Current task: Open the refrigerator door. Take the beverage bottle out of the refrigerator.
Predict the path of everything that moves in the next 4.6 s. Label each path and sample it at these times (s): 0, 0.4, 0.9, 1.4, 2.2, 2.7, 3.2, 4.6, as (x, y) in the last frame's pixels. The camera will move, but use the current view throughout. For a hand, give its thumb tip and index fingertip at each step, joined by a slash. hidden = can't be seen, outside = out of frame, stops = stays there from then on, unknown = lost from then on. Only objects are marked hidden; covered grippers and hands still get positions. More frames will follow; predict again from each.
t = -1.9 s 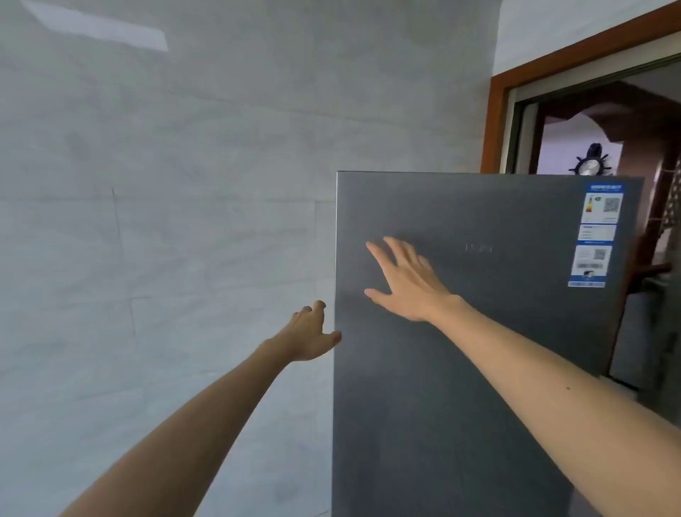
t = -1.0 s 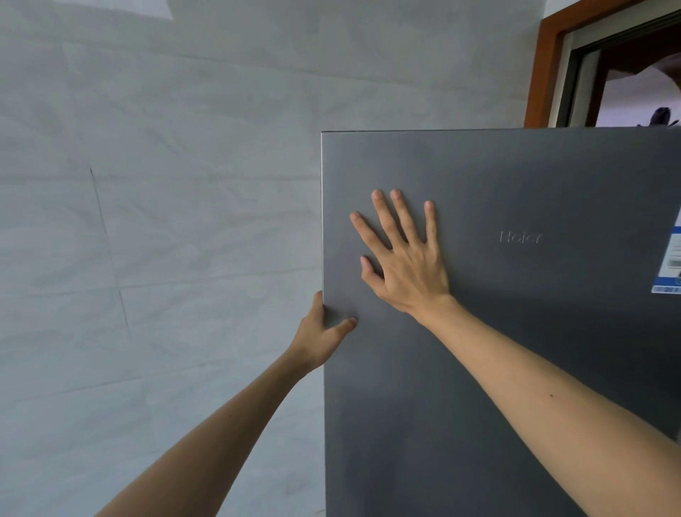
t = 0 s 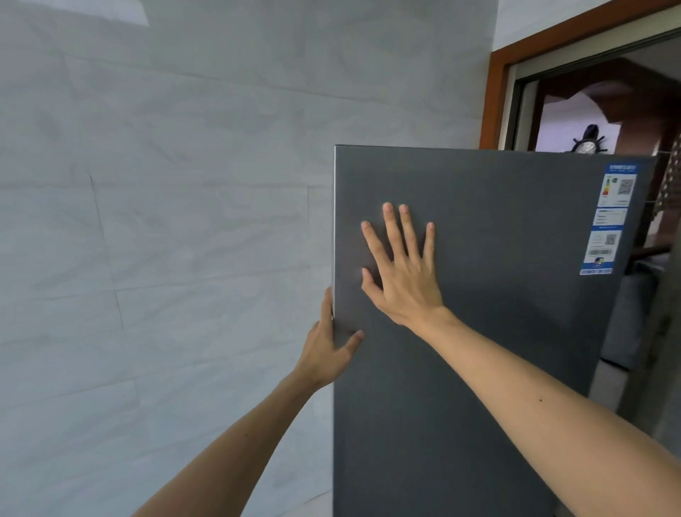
gray refrigerator door: (468, 336) (488, 392) (548, 479) outside outside outside outside outside
left hand: (362, 331)/(333, 284) (400, 391)/(355, 312) outside/(450, 391) outside/(673, 472) unknown
right hand: (368, 267)/(371, 221) (387, 297)/(416, 232) (509, 367)/(593, 272) outside unknown

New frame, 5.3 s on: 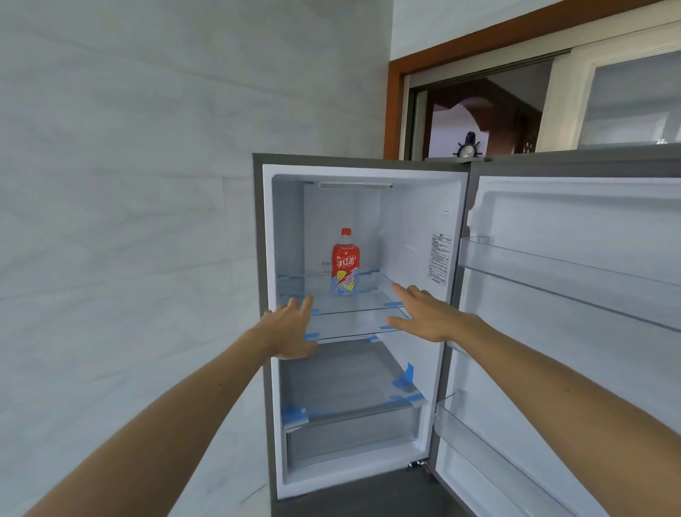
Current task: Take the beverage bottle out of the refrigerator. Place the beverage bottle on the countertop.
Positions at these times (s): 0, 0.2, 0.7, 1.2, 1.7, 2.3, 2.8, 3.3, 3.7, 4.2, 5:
red-labeled beverage bottle: (345, 267) (345, 267) (345, 267) (345, 267) (345, 267) (346, 265) (349, 248) (353, 258) (338, 265) (244, 276) outside
red bottle cap: (346, 231) (346, 231) (346, 231) (346, 231) (346, 231) (346, 233) (351, 210) (356, 213) (337, 212) (237, 211) outside
left hand: (318, 343)/(309, 296) (337, 325)/(327, 285) (337, 304)/(329, 269) (334, 286)/(324, 261) (345, 282)/(335, 264) (346, 284)/(335, 269) (348, 269)/(341, 272) (319, 268)/(340, 283) (291, 277)/(312, 292) (183, 299)/(213, 315) outside
right hand: (387, 317)/(393, 282) (390, 302)/(396, 273) (386, 288)/(391, 263) (366, 269)/(372, 248) (349, 260)/(356, 241) (341, 258)/(347, 243) (344, 237)/(353, 222) (350, 244)/(357, 228) (336, 249)/(339, 229) (238, 259)/(239, 233) outside

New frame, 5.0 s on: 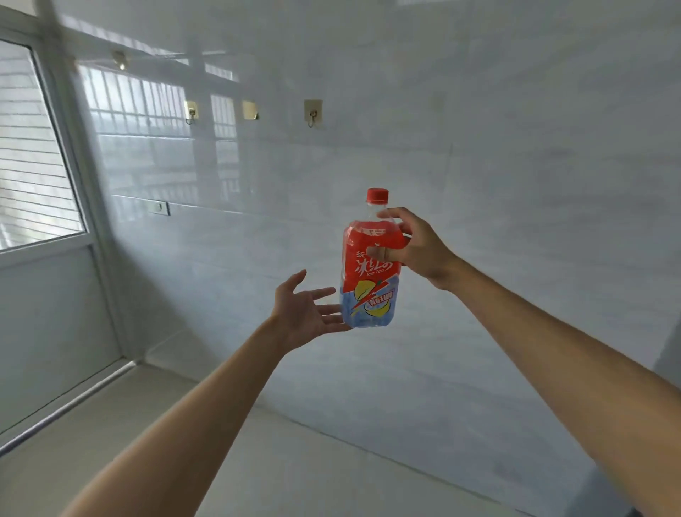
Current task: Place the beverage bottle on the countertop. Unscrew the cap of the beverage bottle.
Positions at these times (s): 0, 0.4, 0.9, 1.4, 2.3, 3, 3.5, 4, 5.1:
red-labeled beverage bottle: (371, 267) (217, 269) (31, 262) outside hidden hidden hidden hidden hidden
red bottle cap: (377, 196) (209, 205) (7, 196) outside hidden hidden hidden hidden hidden
left hand: (313, 273)/(336, 294) (161, 286)/(194, 302) outside/(3, 307) outside unknown
right hand: (368, 247)/(377, 217) (208, 253)/(216, 224) (20, 249)/(21, 220) outside unknown

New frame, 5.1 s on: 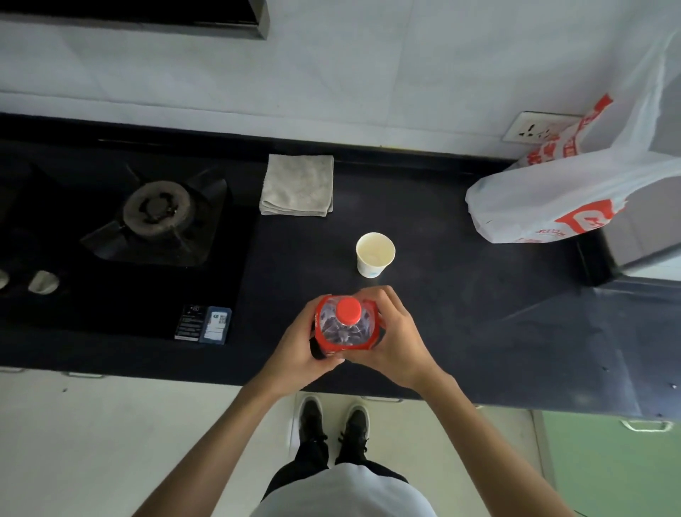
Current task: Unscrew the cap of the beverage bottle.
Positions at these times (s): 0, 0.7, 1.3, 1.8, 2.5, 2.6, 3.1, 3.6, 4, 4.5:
red bottle cap: (348, 310) (353, 309) (353, 307) (351, 311) (353, 309) (354, 305) (356, 301) (358, 304) (360, 300) (445, 333)
left hand: (349, 357)/(335, 299) (358, 351)/(348, 289) (356, 354)/(350, 290) (361, 352)/(353, 293) stops
right hand: (332, 351)/(350, 296) (319, 319)/(368, 311) (331, 298)/(365, 323) (359, 329)/(340, 290) (343, 325)/(341, 295) (330, 310)/(346, 285) (362, 331)/(344, 313) (337, 311)/(353, 293) (356, 311)/(349, 287) (439, 342)/(448, 329)

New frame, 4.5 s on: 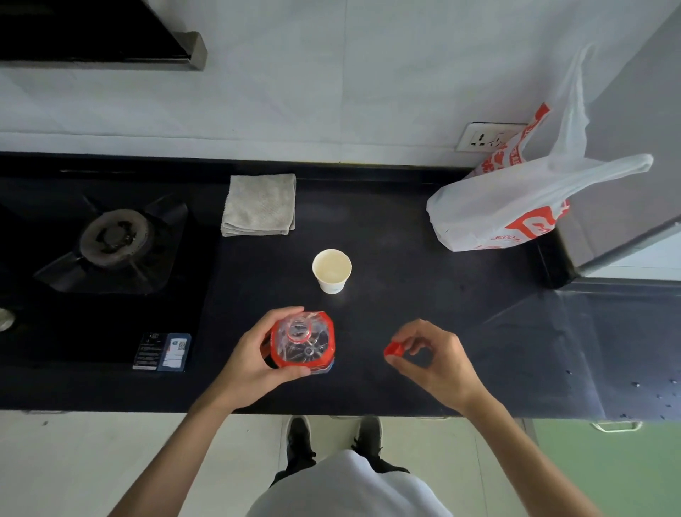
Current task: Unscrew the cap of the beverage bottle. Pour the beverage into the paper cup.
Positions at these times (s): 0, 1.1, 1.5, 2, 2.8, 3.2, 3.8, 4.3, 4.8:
red-labeled beverage bottle: (302, 342) (299, 328) (287, 318) (288, 314) (316, 208) (337, 137) (351, 67) (323, 46) (299, 48)
red bottle cap: (394, 349) hidden hidden hidden (422, 353) stops
white paper cup: (332, 271) (332, 271) (332, 270) (338, 259) (443, 190) (482, 151) (492, 117) (478, 120) (457, 125)
left hand: (311, 370)/(301, 311) (305, 351)/(293, 297) (297, 345)/(285, 287) (299, 337)/(282, 279) (338, 225)/(343, 135) (373, 162)/(405, 56) (394, 96)/outside (367, 78)/outside (341, 83)/outside
right hand: (388, 359)/(395, 345) (392, 323)/(400, 299) (326, 298)/(340, 249) (325, 274)/(343, 238) (429, 201)/(449, 145) (470, 166)/(489, 96) (481, 133)/(502, 54) (468, 134)/(485, 55) (450, 138)/(460, 59)

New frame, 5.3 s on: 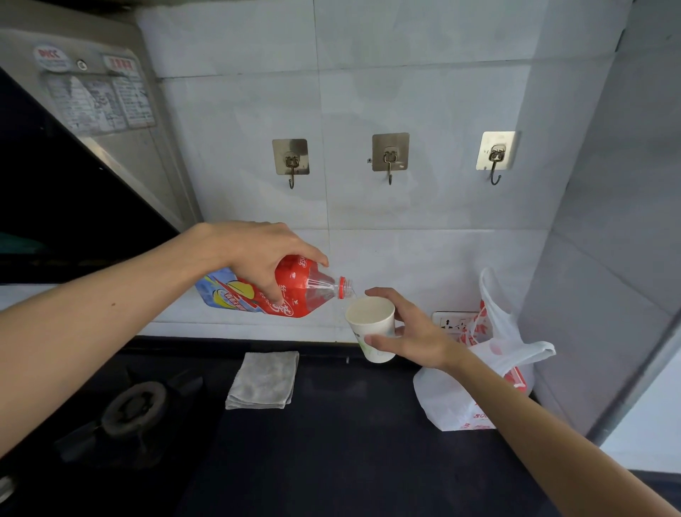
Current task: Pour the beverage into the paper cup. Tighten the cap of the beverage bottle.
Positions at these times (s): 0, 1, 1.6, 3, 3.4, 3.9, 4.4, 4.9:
red-labeled beverage bottle: (267, 286) (266, 287) (282, 314) (279, 461) (279, 472) stops
white paper cup: (371, 327) (366, 333) (365, 317) (362, 469) (359, 491) stops
left hand: (287, 303)/(329, 259) (285, 303)/(318, 262) (300, 324)/(316, 269) (283, 481)/(280, 422) (283, 497)/(281, 436) (276, 500)/(277, 438) stops
right hand: (366, 337)/(366, 293) (358, 342)/(359, 301) (355, 325)/(362, 286) (348, 493)/(356, 442) (344, 515)/(357, 465) outside/(355, 465) outside/(381, 462) outside

